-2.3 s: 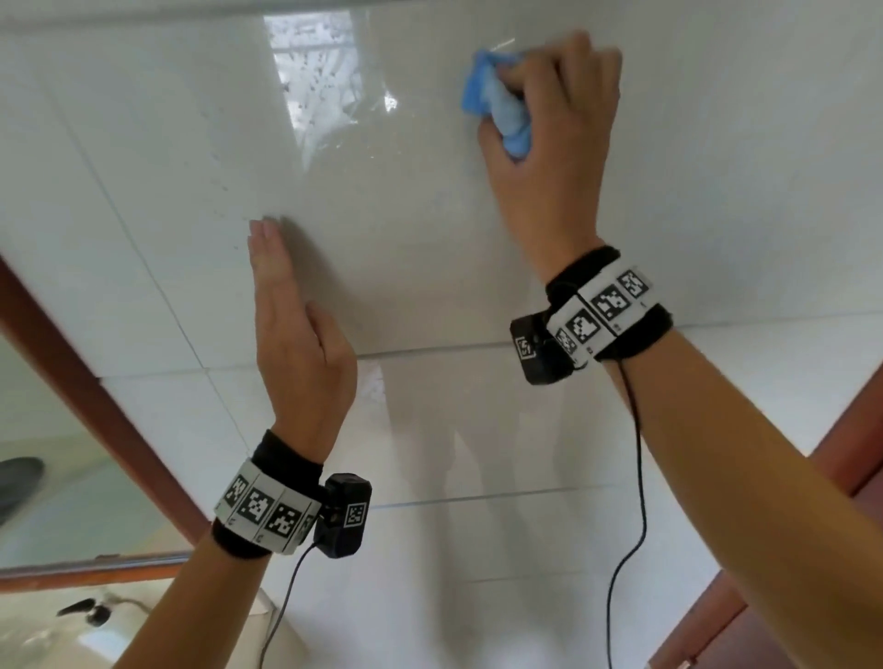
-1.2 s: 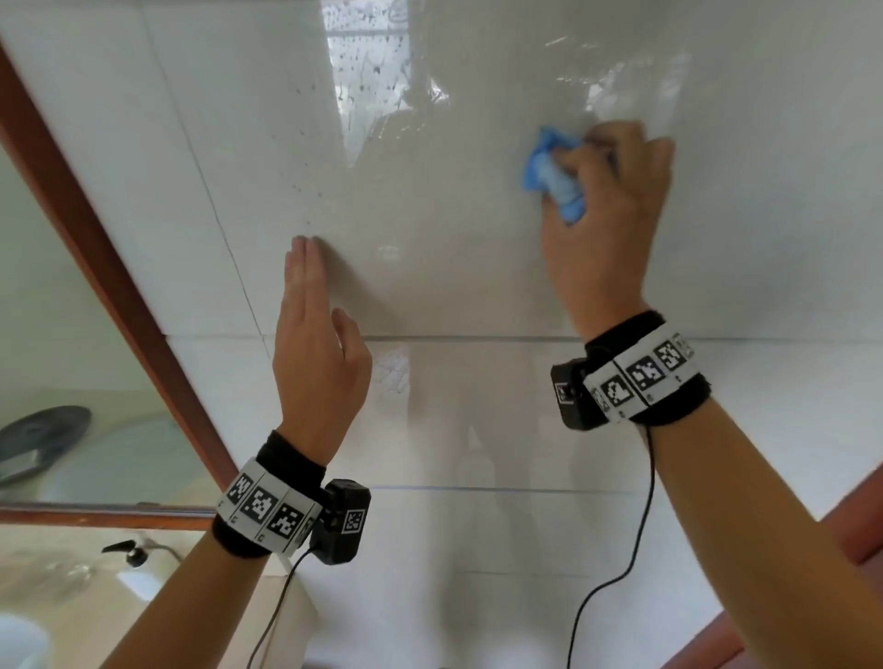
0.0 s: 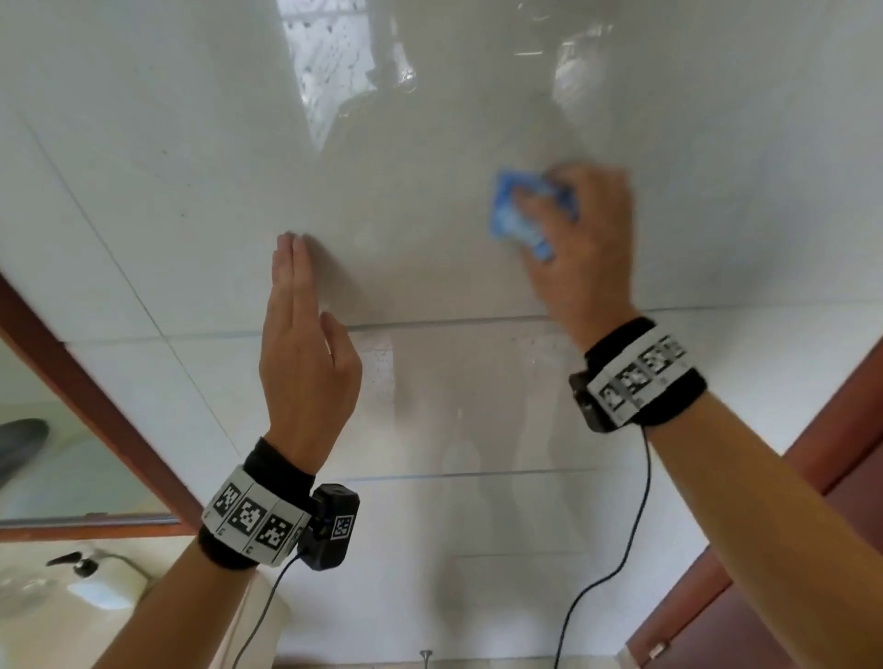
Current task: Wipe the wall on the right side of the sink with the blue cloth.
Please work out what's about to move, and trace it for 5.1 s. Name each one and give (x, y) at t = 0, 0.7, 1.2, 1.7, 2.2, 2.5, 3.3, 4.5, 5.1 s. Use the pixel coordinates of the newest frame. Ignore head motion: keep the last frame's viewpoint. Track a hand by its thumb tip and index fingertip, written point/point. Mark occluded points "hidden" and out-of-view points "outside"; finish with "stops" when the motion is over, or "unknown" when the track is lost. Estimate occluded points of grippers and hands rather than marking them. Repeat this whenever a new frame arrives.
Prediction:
blue cloth: (524, 211) (417, 293) (387, 289) (277, 429) (308, 461) (430, 413) (515, 338) (494, 317) (310, 356)
left hand: (317, 324)/(291, 245) (269, 369)/(233, 301) (205, 374)/(196, 298) (182, 393)/(203, 323) (199, 398)/(203, 323) (254, 420)/(249, 349) (296, 424)/(289, 359) (277, 408)/(223, 363) (196, 430)/(185, 359)
right hand: (537, 217)/(523, 193) (449, 291)/(429, 277) (400, 296)/(385, 279) (297, 417)/(287, 414) (320, 447)/(314, 455) (441, 405)/(426, 397) (515, 332)/(521, 322) (485, 320)/(495, 296) (319, 361)/(303, 335)

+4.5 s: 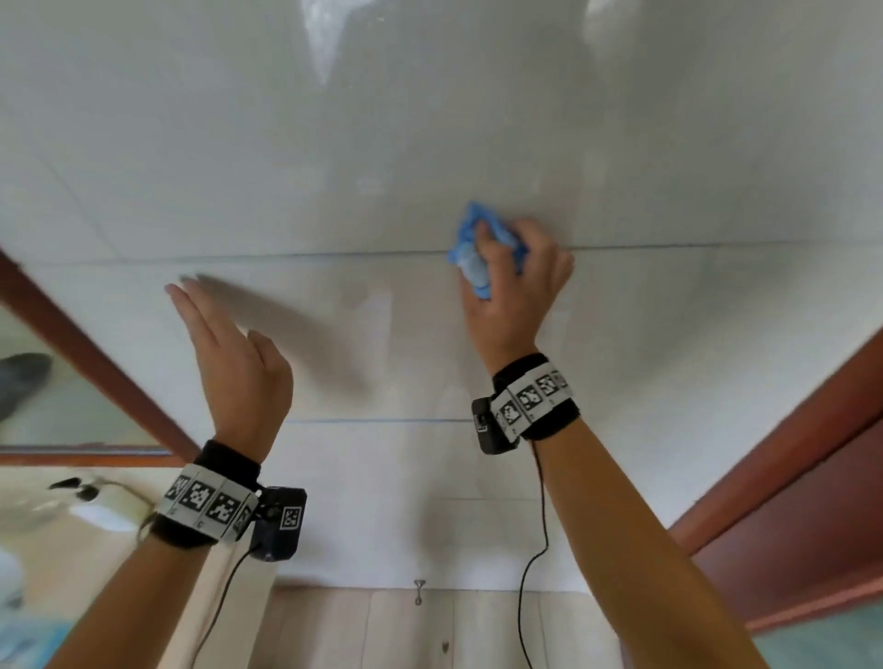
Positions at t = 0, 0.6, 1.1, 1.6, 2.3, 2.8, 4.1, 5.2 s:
blue cloth: (481, 248) (280, 286) (271, 383) (153, 228) outside outside outside (283, 116)
left hand: (249, 342)/(187, 291) (167, 362)/(148, 286) (166, 364)/(151, 290) (119, 354)/(96, 264) (63, 267)/(6, 174) (27, 240)/outside (82, 190)/outside (222, 134)/outside
right hand: (473, 252)/(484, 223) (291, 293)/(269, 262) (289, 373)/(276, 375) (183, 232)/(151, 210) outside outside outside (322, 98)/(300, 90)

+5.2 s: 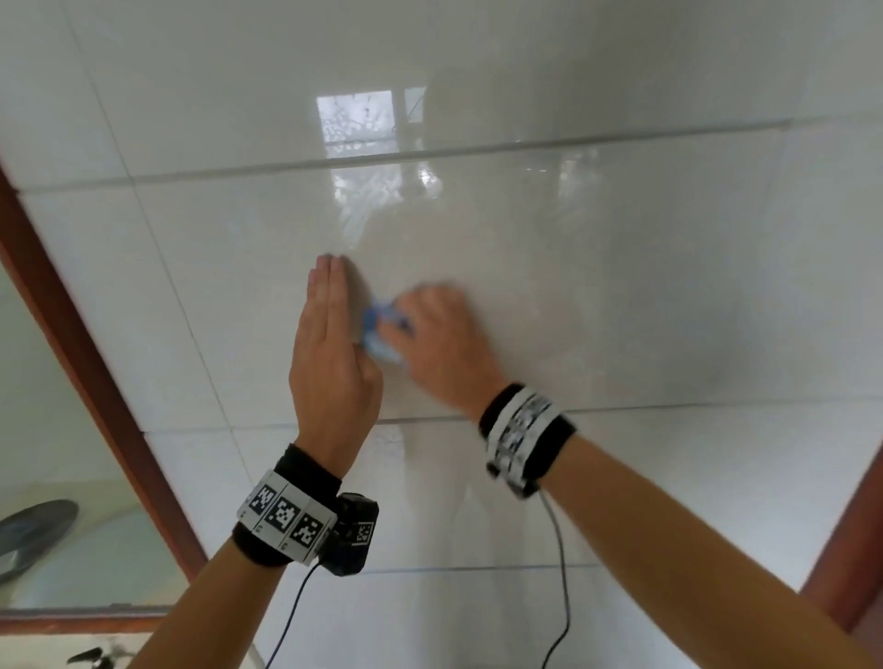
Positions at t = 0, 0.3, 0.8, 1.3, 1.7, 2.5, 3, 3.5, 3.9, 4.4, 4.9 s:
blue cloth: (382, 332) (570, 253) (445, 370) (756, 215) (692, 296) (749, 329) (489, 445) (615, 315) (531, 474) (377, 498) (608, 442)
left hand: (344, 349)/(331, 267) (371, 356)/(371, 265) (380, 355)/(384, 263) (464, 341)/(480, 261) (450, 343)/(477, 262) (448, 399)/(465, 314) (404, 415)/(416, 332) (400, 411)/(418, 334) (359, 480)/(370, 397) (249, 522)/(235, 448) (361, 510)/(364, 434)
right hand: (409, 321)/(395, 316) (557, 267)/(575, 236) (468, 358)/(452, 363) (741, 228)/(766, 207) (671, 305)/(699, 278) (740, 332)/(763, 322) (501, 447)/(496, 423) (609, 322)/(629, 301) (534, 478)/(533, 455) (386, 497)/(377, 491) (608, 443)/(621, 437)

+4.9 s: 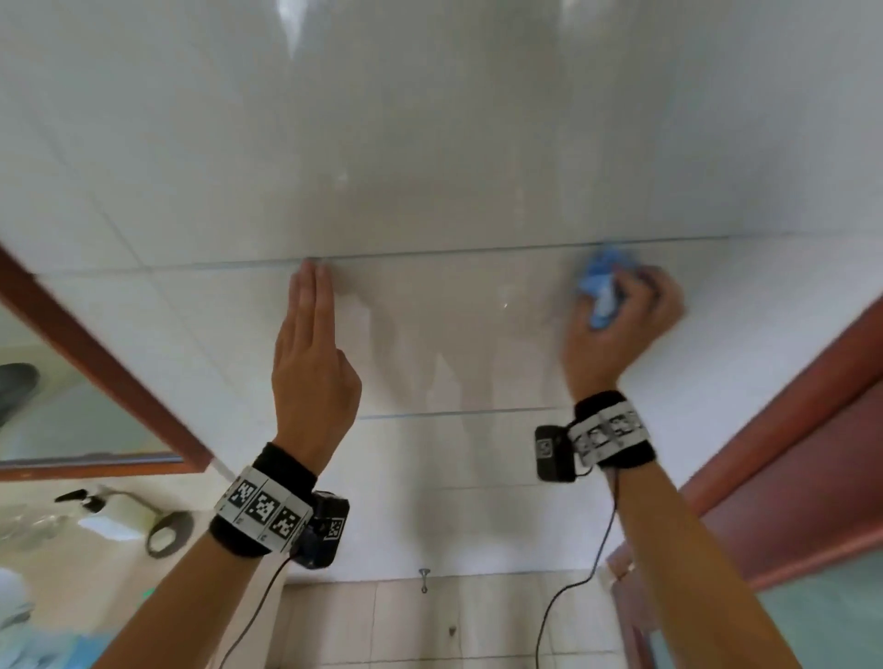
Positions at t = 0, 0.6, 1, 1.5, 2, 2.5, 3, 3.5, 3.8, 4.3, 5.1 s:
blue cloth: (603, 283) (424, 339) (555, 372) (342, 433) (635, 413) (536, 422) (543, 429) (548, 418) (471, 422) (283, 433) (562, 419)
left hand: (320, 359)/(315, 274) (207, 393)/(186, 311) (208, 407)/(166, 347) (239, 434)/(214, 376) (358, 446)/(342, 398) (382, 463)/(368, 415) (329, 447)/(304, 398) (256, 439)/(235, 380) (236, 439)/(235, 379) (205, 438)/(212, 377) (302, 450)/(295, 391)
right hand: (602, 284)/(620, 276) (421, 344)/(424, 325) (548, 378)/(561, 367) (359, 435)/(344, 427) (639, 409)/(637, 409) (528, 425)/(536, 414) (534, 433)/(541, 426) (541, 419)/(546, 418) (461, 424)/(470, 425) (285, 436)/(289, 436) (553, 424)/(563, 425)

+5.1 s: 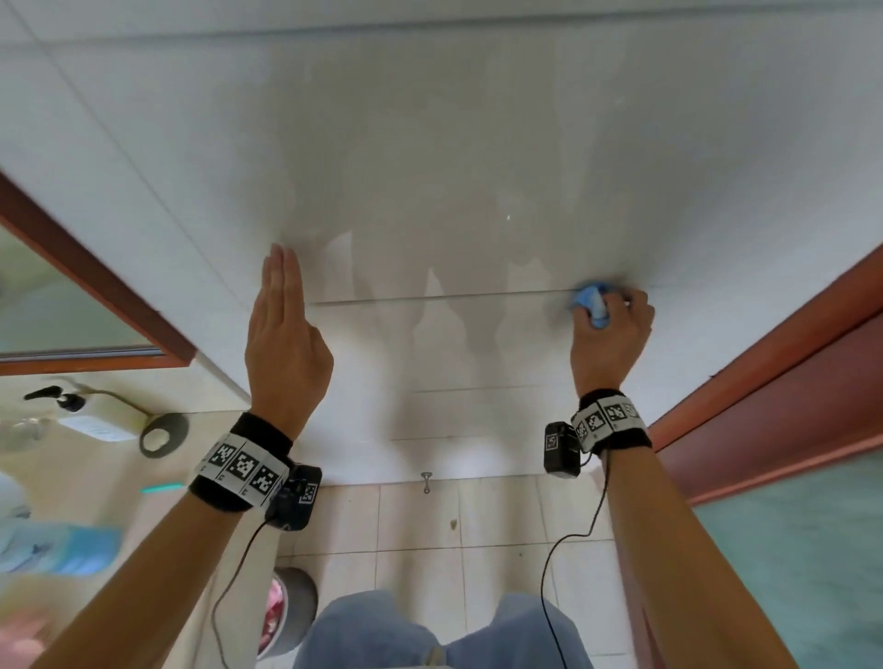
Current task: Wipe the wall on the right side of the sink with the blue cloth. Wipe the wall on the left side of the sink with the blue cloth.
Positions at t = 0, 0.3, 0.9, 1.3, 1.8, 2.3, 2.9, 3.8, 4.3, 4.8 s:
blue cloth: (593, 303) (578, 301) (107, 499) hidden hidden hidden hidden hidden hidden hidden
left hand: (295, 331)/(281, 257) (371, 354)/(349, 297) outside unknown
right hand: (583, 310)/(594, 311) (567, 283)/(581, 291) (80, 427)/(64, 462) unknown

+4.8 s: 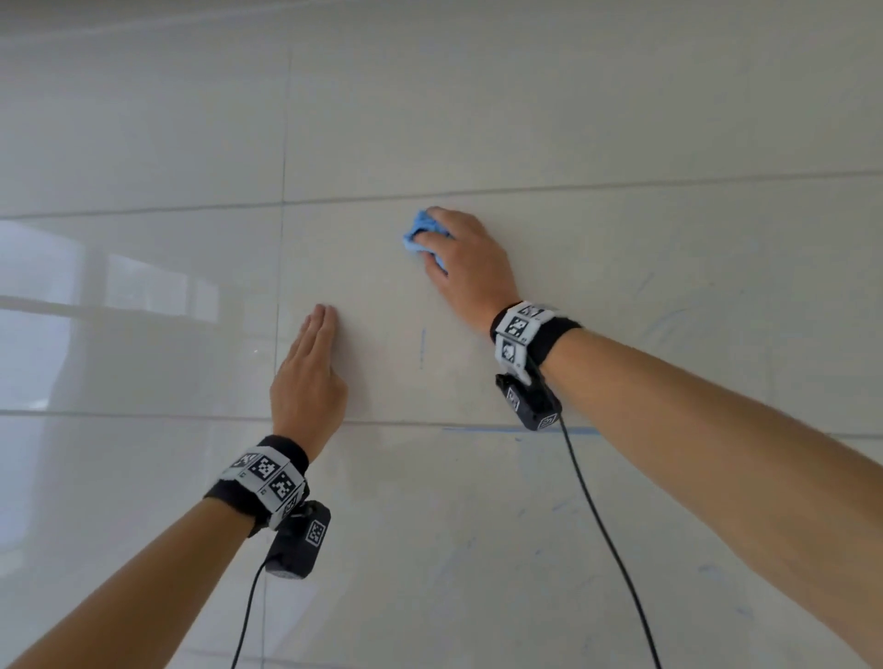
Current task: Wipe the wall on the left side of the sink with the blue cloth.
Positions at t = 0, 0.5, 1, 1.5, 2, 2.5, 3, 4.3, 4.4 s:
blue cloth: (424, 236) (370, 242) (364, 248) (448, 197) (440, 195) (464, 206) (482, 268) (495, 263) (438, 371)
left hand: (315, 374)/(324, 309) (294, 380)/(318, 316) (298, 384)/(317, 325) (297, 411)/(311, 347) (298, 433)/(317, 364) (299, 462)/(322, 392) (337, 466)/(348, 396) (346, 450)/(361, 383) (334, 458)/(344, 391)
right hand: (431, 260)/(417, 245) (376, 264)/(366, 256) (370, 257)/(367, 249) (452, 215)/(444, 208) (441, 213)/(433, 203) (462, 228)/(452, 218) (493, 275)/(480, 267) (497, 283)/(486, 275) (453, 378)/(441, 367)

